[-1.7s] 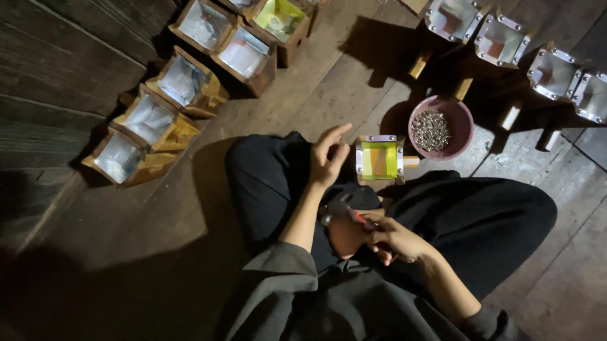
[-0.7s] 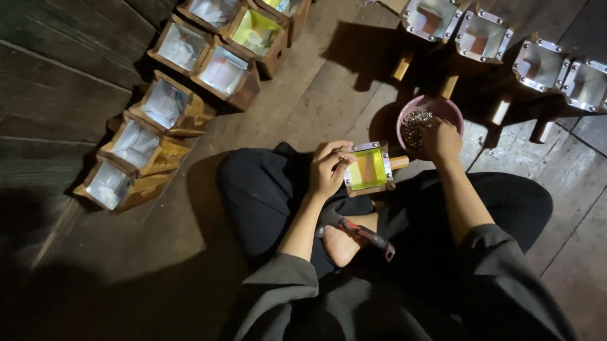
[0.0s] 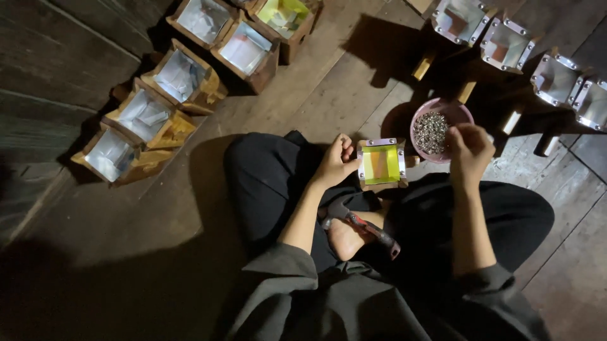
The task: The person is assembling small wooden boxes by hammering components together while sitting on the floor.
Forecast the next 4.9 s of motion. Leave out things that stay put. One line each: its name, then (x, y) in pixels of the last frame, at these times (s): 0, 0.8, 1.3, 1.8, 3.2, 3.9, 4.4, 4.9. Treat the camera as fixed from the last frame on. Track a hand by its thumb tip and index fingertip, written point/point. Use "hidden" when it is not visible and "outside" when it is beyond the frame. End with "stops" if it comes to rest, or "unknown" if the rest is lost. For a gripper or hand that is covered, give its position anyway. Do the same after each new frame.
claw hammer with red and black handle: (359, 223) (359, 223) (360, 226) (375, 232) (408, 204) (381, 232) (356, 224) (358, 227)
left hand: (361, 162)/(347, 150) (357, 163)/(349, 150) (360, 164)/(346, 150) (360, 163)/(346, 149) (374, 195)/(348, 159) (362, 158)/(346, 149) (365, 154)/(344, 149) (365, 153)/(345, 148)
right hand: (447, 128)/(451, 128) (357, 149)/(361, 155) (354, 223)/(370, 210) (383, 259)/(378, 241) (395, 201)/(400, 202) (384, 261)/(377, 238) (367, 239)/(365, 221) (387, 163)/(389, 158)

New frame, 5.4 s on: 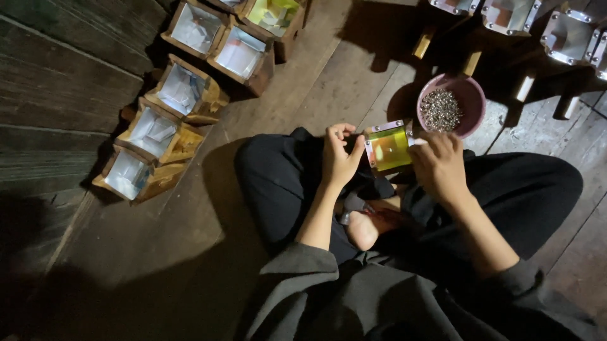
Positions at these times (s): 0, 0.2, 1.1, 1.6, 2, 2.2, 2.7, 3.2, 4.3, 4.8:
claw hammer with red and black handle: (374, 211) (374, 211) (374, 211) (374, 211) (374, 211) (374, 211) (374, 211) (374, 211) (534, 165) (514, 159)
wooden box with yellow lining and peg handle: (390, 148) (389, 150) (394, 148) (386, 136) (388, 136) (389, 136) (382, 133) (383, 131) (388, 131) (387, 128)
small metal strip: (417, 142) (392, 174) (401, 171) (407, 146) (405, 139) (405, 141) (409, 139) (410, 137) stops
left hand: (362, 138)/(346, 136) (382, 181)/(375, 165) (386, 174)/(374, 174) (406, 164)/(397, 168) (404, 156)/(392, 165) (399, 123)/(402, 131) (416, 124)/(413, 121) (414, 126)/(419, 127) (413, 126)/(426, 127) (420, 124)/(424, 125)
right hand: (410, 154)/(410, 149) (405, 175)/(401, 173) (395, 172)/(409, 167) (402, 144)/(407, 131) (405, 141)/(407, 125) (404, 140)/(407, 126) (405, 139)/(409, 124) (405, 140)/(408, 127) (512, 185)/(530, 164) (486, 182)/(516, 157)

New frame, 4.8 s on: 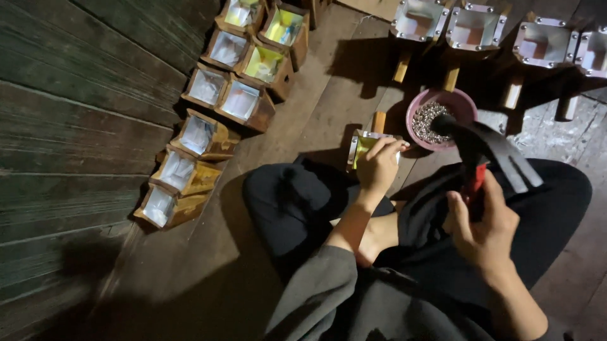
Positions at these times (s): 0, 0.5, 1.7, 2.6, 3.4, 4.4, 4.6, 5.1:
claw hammer with red and black handle: (479, 170) (433, 211) (377, 232) stops
left hand: (401, 145)/(404, 145) (390, 149)/(402, 141) (385, 159)/(381, 140) (395, 156)/(380, 139) (396, 157)/(382, 139) (396, 156)/(381, 140) (394, 158)/(380, 140) (390, 157)/(381, 139)
right hand: (454, 195)/(477, 169) (430, 234)/(423, 213) (392, 146)/(393, 144) (456, 131)/(460, 137) (461, 130)/(459, 129) (410, 138)/(409, 137) (398, 147)/(397, 150) (392, 143)/(396, 149)

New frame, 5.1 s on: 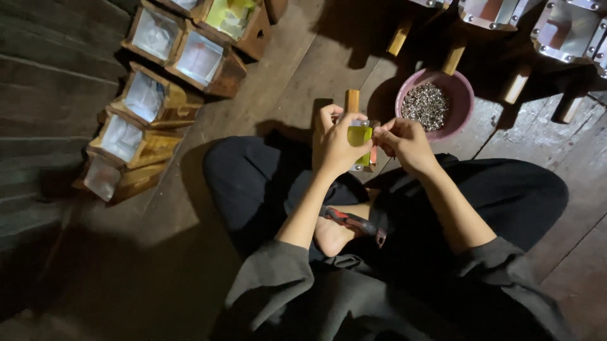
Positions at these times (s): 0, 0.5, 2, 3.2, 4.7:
claw hammer with red and black handle: (347, 220) (347, 220) (476, 175) (394, 234) (327, 236)
wooden box with yellow lining and peg handle: (357, 143) (356, 141) (358, 144) (358, 143) (350, 154)
small metal strip: (374, 150) (374, 147) (374, 148) (379, 143) (326, 158)
left hand: (370, 143)/(362, 122) (373, 142)/(360, 121) (373, 153)/(362, 124) (340, 142)/(322, 109) (381, 220)/(393, 198)
right hand: (374, 128)/(378, 135) (394, 131)/(393, 151) (441, 192)/(469, 166) (388, 257)/(384, 223) (419, 225)/(413, 214)

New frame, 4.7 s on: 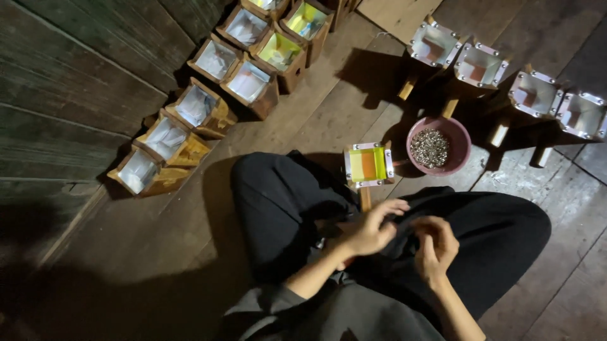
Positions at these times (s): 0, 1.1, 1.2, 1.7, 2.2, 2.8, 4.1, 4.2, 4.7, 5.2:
claw hammer with red and black handle: (343, 237) (345, 238) (347, 238) (353, 240) (392, 200) (402, 181) (356, 240) stops
left hand: (393, 224)/(405, 204) (346, 153)/(347, 152) (346, 153)/(346, 151) (348, 151)/(349, 147) (342, 154)/(349, 153) (343, 152)/(350, 157) (358, 160)/(353, 150) (359, 159)/(353, 150) (356, 151)/(351, 155) (334, 149)/(338, 160)
right hand: (426, 232)/(421, 222) (350, 256)/(351, 244) (346, 257)/(347, 241) (351, 261)/(345, 247) (395, 237)/(397, 202) (387, 193)/(392, 189) (398, 222)/(404, 224) (439, 170)/(444, 185) (443, 165)/(445, 164) (442, 161)/(448, 159)

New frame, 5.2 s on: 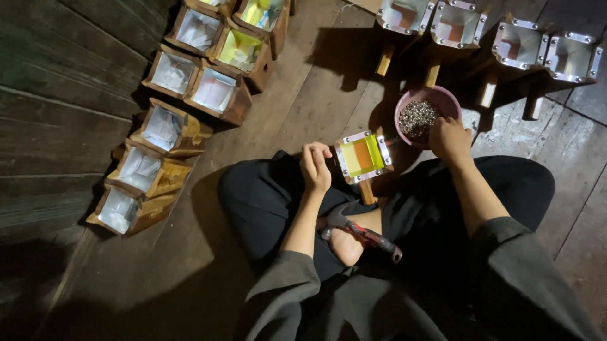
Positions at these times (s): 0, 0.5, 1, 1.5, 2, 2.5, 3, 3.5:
claw hammer with red and black handle: (361, 233) (361, 233) (361, 233) (361, 233) (363, 225) (402, 204) (377, 161) (391, 169)
wooden box with yellow lining and peg handle: (363, 156) (362, 156) (355, 155) stops
left hand: (319, 145)/(325, 155) (344, 153)/(323, 150) (342, 160)/(327, 151) (346, 160)/(330, 150) (346, 160)/(326, 152) (357, 182)/(326, 151) (358, 180)/(327, 145) (364, 182)/(333, 148)
right hand: (432, 130)/(437, 127) (433, 126)/(437, 128) (344, 150)/(348, 150) (329, 148)/(333, 152) (367, 249)/(374, 228) (395, 237)/(398, 215) (373, 184)/(373, 159) (389, 197)/(392, 175)

